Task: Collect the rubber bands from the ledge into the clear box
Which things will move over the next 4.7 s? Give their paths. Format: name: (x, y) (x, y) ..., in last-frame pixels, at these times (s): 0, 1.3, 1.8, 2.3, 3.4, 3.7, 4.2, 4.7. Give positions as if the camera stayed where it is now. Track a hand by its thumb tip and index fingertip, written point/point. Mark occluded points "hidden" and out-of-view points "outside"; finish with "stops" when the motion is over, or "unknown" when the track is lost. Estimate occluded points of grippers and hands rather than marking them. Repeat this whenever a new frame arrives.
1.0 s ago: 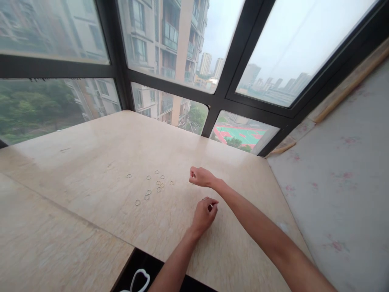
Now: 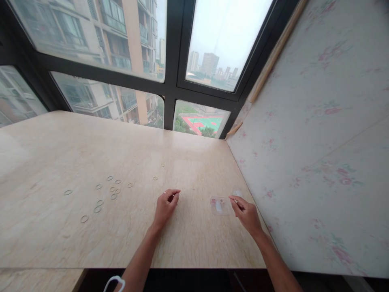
dark green rubber band: (84, 219) (82, 223) (83, 223) (109, 209) hidden hidden hidden hidden
left hand: (177, 194)/(180, 193) (80, 222)/(81, 223) (79, 223)/(78, 229) (106, 211)/(103, 213) (211, 194)/(212, 194) (182, 207)/(183, 208) (174, 209)/(177, 209) (173, 208)/(176, 207)

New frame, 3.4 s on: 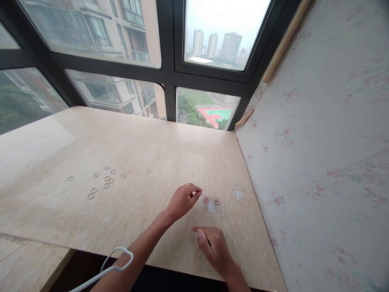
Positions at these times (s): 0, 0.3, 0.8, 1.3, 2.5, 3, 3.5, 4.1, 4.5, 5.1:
thin rubber band: (148, 170) (148, 170) (148, 170) (148, 173) (227, 207) (221, 213) hidden hidden hidden hidden
left hand: (200, 193)/(203, 194) (166, 204)/(169, 204) (157, 205)/(162, 205) (156, 204)/(160, 203) (159, 202)/(163, 201) (161, 200)/(163, 199) (159, 199)/(162, 198) (147, 188)/(150, 184) (119, 180)/(122, 181) (116, 172)/(114, 173)
right hand: (200, 232)/(192, 240) (198, 232)/(190, 230) (148, 183)/(147, 176) (147, 174)/(152, 175) (227, 208)/(227, 213) (223, 213)/(222, 213) unknown

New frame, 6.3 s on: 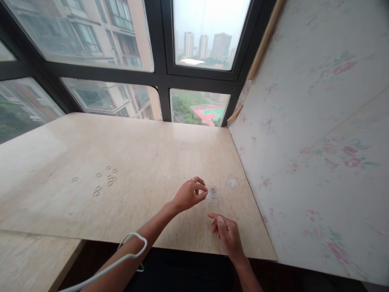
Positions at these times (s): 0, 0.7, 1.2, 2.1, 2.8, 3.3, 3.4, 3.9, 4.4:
left hand: (206, 192)/(207, 194) (199, 197)/(201, 198) (179, 200)/(182, 200) (179, 198)/(181, 200) (179, 197)/(181, 199) (179, 197)/(181, 199) (178, 196)/(179, 198) (156, 160)/(157, 156) (154, 159)/(155, 163)
right hand: (218, 218)/(208, 216) (218, 217)/(209, 215) (204, 208)/(203, 200) (206, 202)/(205, 201) (217, 193)/(220, 198) (220, 202)/(220, 204) (219, 208)/(219, 209) (222, 213)/(219, 207) (222, 212)/(220, 206)

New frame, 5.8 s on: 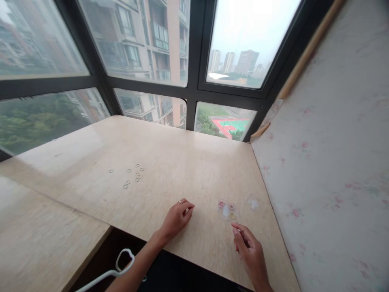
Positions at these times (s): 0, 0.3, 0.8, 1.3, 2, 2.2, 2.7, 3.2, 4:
yellow rubber band: (138, 174) (138, 174) (140, 176) (167, 189) (231, 210) (233, 210) hidden hidden hidden
left hand: (192, 209)/(195, 209) (183, 207)/(186, 208) (183, 208)/(184, 210) (184, 204)/(187, 203) (186, 202)/(188, 202) (186, 201)/(188, 201) (185, 203)/(188, 202) (142, 179)/(145, 177) (136, 173)/(134, 177)
right hand: (234, 230)/(231, 225) (169, 205)/(167, 196) (142, 182)/(142, 179) (168, 188)/(167, 187) (233, 212)/(232, 214) (237, 213)/(233, 212) (224, 235)/(219, 231) (225, 234)/(222, 230) (222, 233)/(221, 230)

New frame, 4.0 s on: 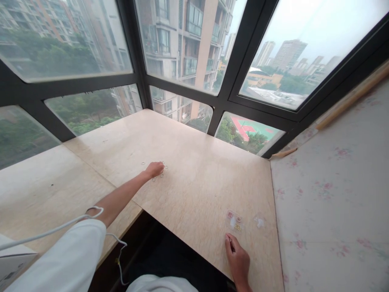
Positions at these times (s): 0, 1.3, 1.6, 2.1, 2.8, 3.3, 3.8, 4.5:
yellow rubber band: (163, 169) (237, 222) hidden hidden hidden hidden hidden hidden
dark rubber band: (163, 175) (163, 175) (163, 175) (163, 175) (163, 178) (184, 197) (238, 217) hidden
left hand: (163, 170)/(161, 173) (238, 223)/(241, 223) (220, 217)/(222, 216) (197, 221)/(200, 223) (194, 227)/(194, 231) (195, 225)/(199, 225) (197, 225)/(200, 226) (196, 222)/(199, 224)
right hand: (227, 239)/(226, 235) (230, 239)/(225, 235) (230, 239)/(225, 236) (206, 225)/(203, 224) (163, 179)/(164, 178) (182, 197)/(183, 195) (239, 217)/(240, 219) (226, 238)/(225, 237)

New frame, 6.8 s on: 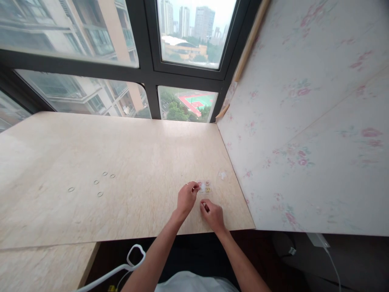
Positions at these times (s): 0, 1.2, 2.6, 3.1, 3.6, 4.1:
dark green rubber band: (112, 176) (112, 176) (156, 191) (196, 192) (205, 190) hidden
left hand: (198, 188)/(200, 188) (167, 207)/(170, 209) (167, 207)/(171, 206) (169, 205)/(172, 206) (169, 205)/(172, 205) (118, 201)/(117, 197)
right hand: (202, 204)/(200, 203) (143, 193)/(141, 191) (154, 190)/(157, 195) (195, 194)/(194, 193) (205, 193)/(204, 191) (200, 209)/(197, 209)

